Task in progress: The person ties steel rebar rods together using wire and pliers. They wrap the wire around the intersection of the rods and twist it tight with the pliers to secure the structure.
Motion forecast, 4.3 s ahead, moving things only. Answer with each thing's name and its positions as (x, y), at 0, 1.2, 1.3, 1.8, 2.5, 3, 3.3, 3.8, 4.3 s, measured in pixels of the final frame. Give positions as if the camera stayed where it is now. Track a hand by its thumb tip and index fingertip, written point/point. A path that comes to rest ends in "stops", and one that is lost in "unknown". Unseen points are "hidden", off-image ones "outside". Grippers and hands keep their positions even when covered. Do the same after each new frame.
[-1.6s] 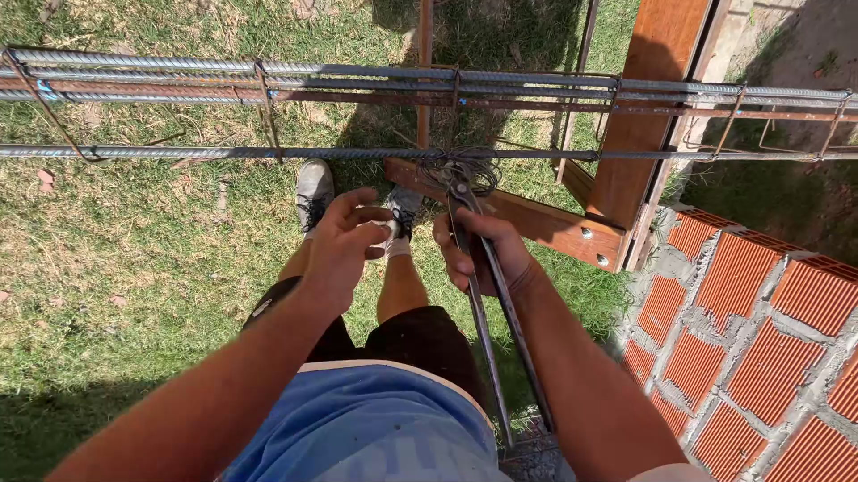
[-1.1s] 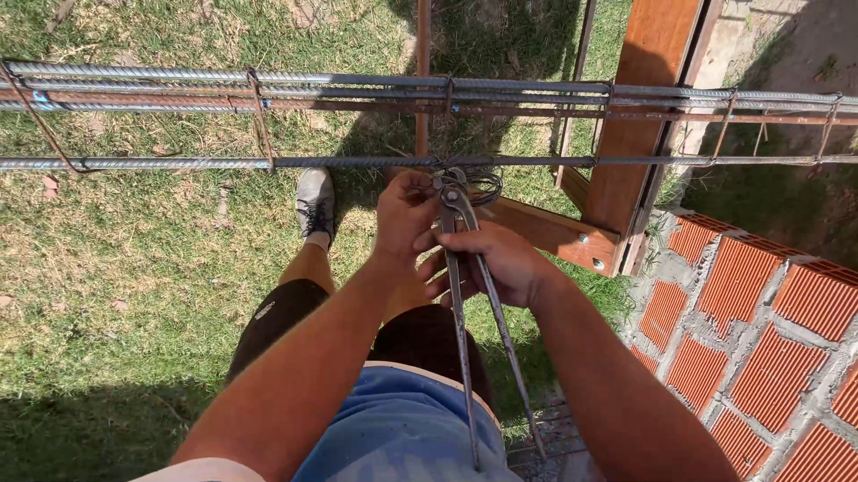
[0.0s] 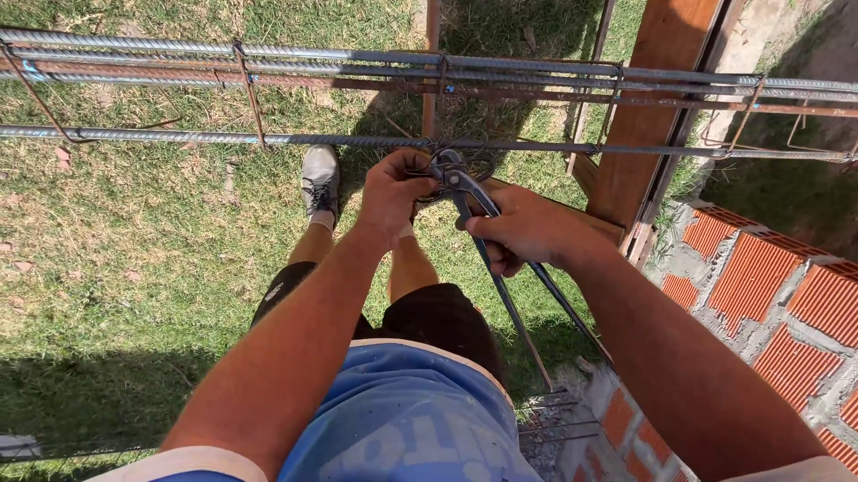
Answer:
long steel pincer pliers: (499, 244) (548, 345) (537, 349) (592, 323) (697, 86) (686, 104) (715, 100) (716, 55) (825, 96)
coil of thin tie wire: (436, 178) (448, 168) (450, 170) (434, 185) (425, 214) (448, 307) (411, 246) (406, 213) (372, 189)
left hand: (433, 177)/(427, 166) (443, 166)/(419, 158) (444, 164)/(423, 156) (429, 175)/(413, 163) (431, 200)/(421, 194) (454, 289)/(450, 290) (421, 216)/(419, 227) (416, 198)/(402, 201) (390, 177)/(375, 177)
right hand: (466, 228)/(471, 230) (542, 350)/(531, 349) (531, 355)/(520, 358) (588, 316)/(558, 296) (654, 96)/(719, 32) (649, 129)/(700, 50) (674, 126)/(740, 46) (673, 91)/(718, 8) (804, 139)/(833, 42)

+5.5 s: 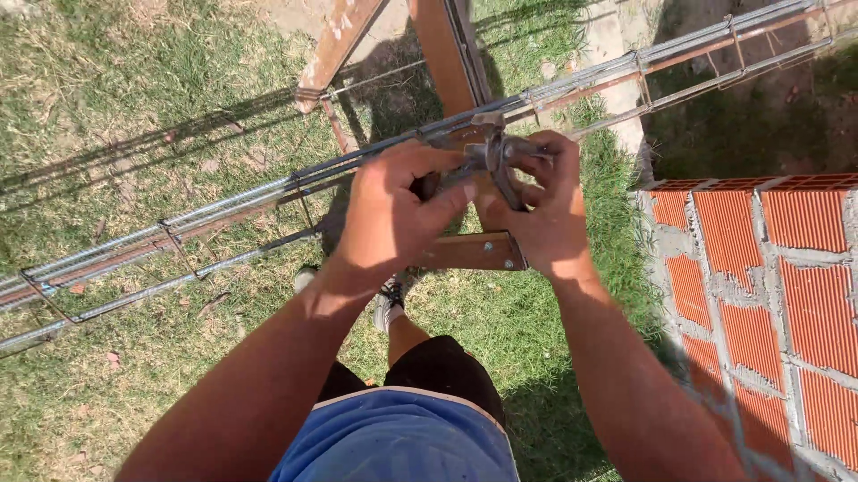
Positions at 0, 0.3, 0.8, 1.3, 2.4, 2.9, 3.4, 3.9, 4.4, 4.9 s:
long steel pincer pliers: (516, 167) (515, 211) (604, 170) (466, 242) outside outside outside outside outside outside
left hand: (479, 186)/(463, 163) (473, 207)/(482, 185) (524, 94)/(550, 120) (98, 389)/(184, 358) outside outside outside outside outside outside
right hand: (486, 191)/(533, 139) (475, 227)/(518, 173) (587, 198)/(610, 146) (368, 295)/(448, 176) outside outside outside outside outside outside

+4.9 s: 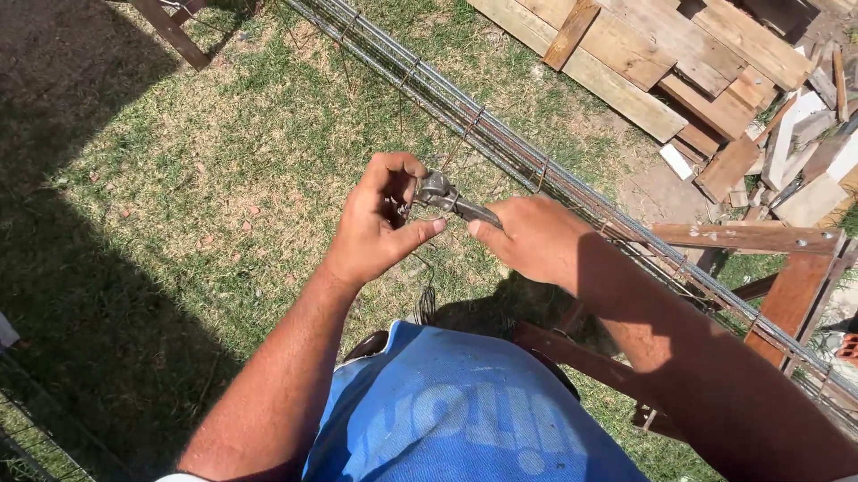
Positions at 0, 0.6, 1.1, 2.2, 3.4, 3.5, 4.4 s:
long steel pincer pliers: (491, 221) (473, 239) (480, 171) (492, 177) (464, 196) (464, 198) (505, 206)
coil of thin tie wire: (426, 305) (368, 340) (434, 321) (445, 207) hidden hidden hidden
left hand: (445, 220)/(417, 175) (464, 178)/(435, 141) (463, 171)/(452, 97) (401, 76)/(450, 62) (368, 165)/(405, 78) (373, 163)/(410, 80) (450, 194)/(476, 103)
right hand: (476, 215)/(494, 244) (449, 238)/(463, 220) (483, 188)/(485, 193) (490, 185)/(480, 164) (462, 189)/(451, 192) (465, 192)/(450, 192) (500, 211)/(510, 212)

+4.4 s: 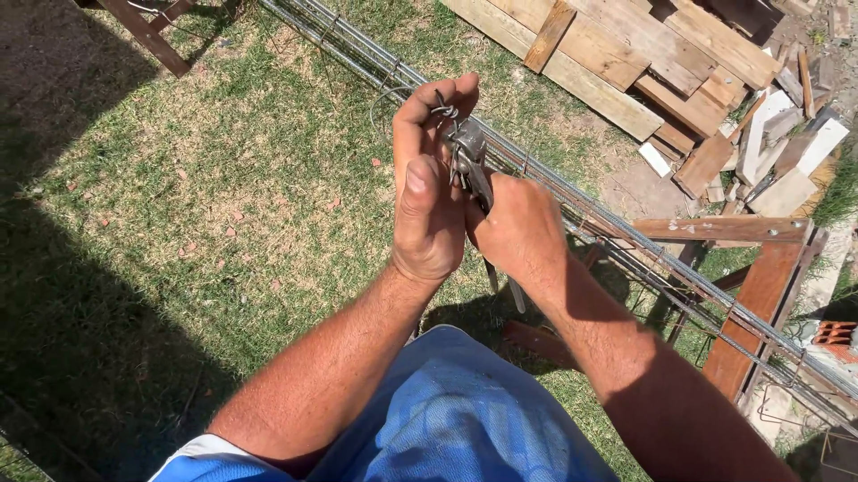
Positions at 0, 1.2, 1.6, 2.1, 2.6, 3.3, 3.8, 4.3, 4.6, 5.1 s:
long steel pincer pliers: (483, 198) (690, 381) (659, 395) (688, 431) (689, 396) (625, 376) (611, 233) (500, 222) (503, 210) (533, 213)
coil of thin tie wire: hidden hidden outside outside (549, 477) outside (581, 297) (389, 245) (421, 243) (539, 292)
left hand: (419, 175)/(445, 90) outside/(671, 446) (647, 459)/(630, 469) outside/(635, 422) (608, 406)/(656, 309) (775, 438)/(660, 407) (622, 191)/(613, 165) (509, 195)/(528, 147) (486, 165)/(467, 153) (473, 173)/(443, 166)
right hand: (478, 202)/(488, 204) (697, 426)/(665, 410) outside/(657, 459) outside (651, 444)/(641, 422) (585, 402)/(597, 397) (587, 245)/(599, 261) (451, 236)/(465, 250) (453, 223)/(467, 238) (523, 225)/(533, 249)

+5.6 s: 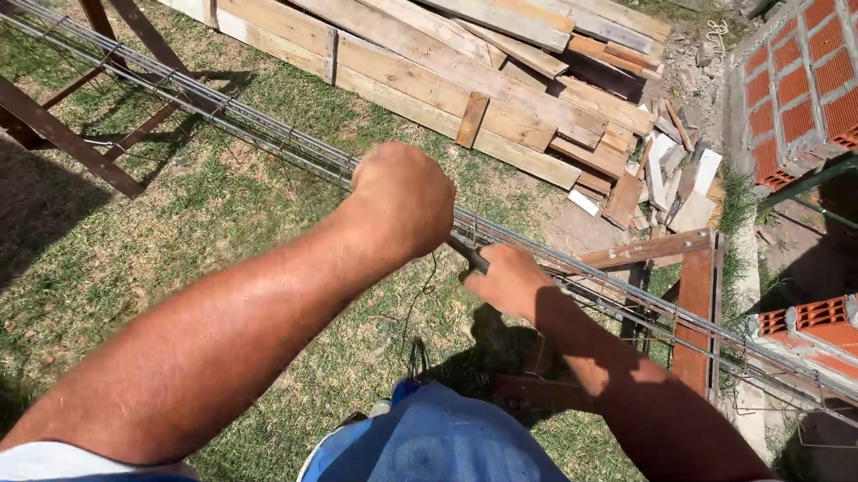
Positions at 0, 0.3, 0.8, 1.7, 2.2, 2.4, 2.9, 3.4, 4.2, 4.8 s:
long steel pincer pliers: (476, 261) (469, 278) (486, 270) (571, 286) (701, 430) (690, 445) (737, 442) (768, 443) outside (784, 395)
coil of thin tie wire: (417, 361) hidden hidden (453, 322) (549, 361) (530, 369) (603, 402) (594, 419) (620, 437) (551, 460)
left hand: (434, 209)/(413, 213) (415, 229)/(386, 241) (415, 189)/(383, 233) (270, 351)/(250, 390) outside (419, 374)/(384, 343) (620, 432)/(643, 481) (646, 417)/(652, 455) (611, 393)/(614, 415) (535, 423)/(544, 478)
right hand: (474, 279)/(479, 284) (466, 288)/(475, 289) (482, 301)/(496, 311) (541, 314)/(541, 309) (648, 437)/(642, 429) (638, 451)/(634, 459) (710, 441)/(686, 473) (740, 435)/(714, 436) outside (782, 386)/(800, 394)

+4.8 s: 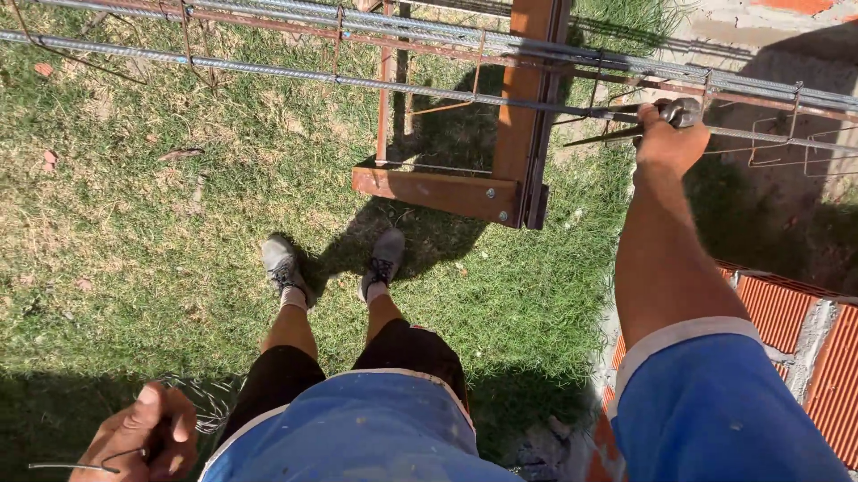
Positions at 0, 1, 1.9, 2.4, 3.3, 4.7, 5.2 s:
long steel pincer pliers: (637, 122) (540, 172) (540, 172) hidden hidden hidden hidden
coil of thin tie wire: (201, 406) outside outside outside outside outside hidden
left hand: (151, 379)/(185, 438) outside outside outside outside outside unknown
right hand: (642, 104)/(662, 110) outside outside outside outside outside outside

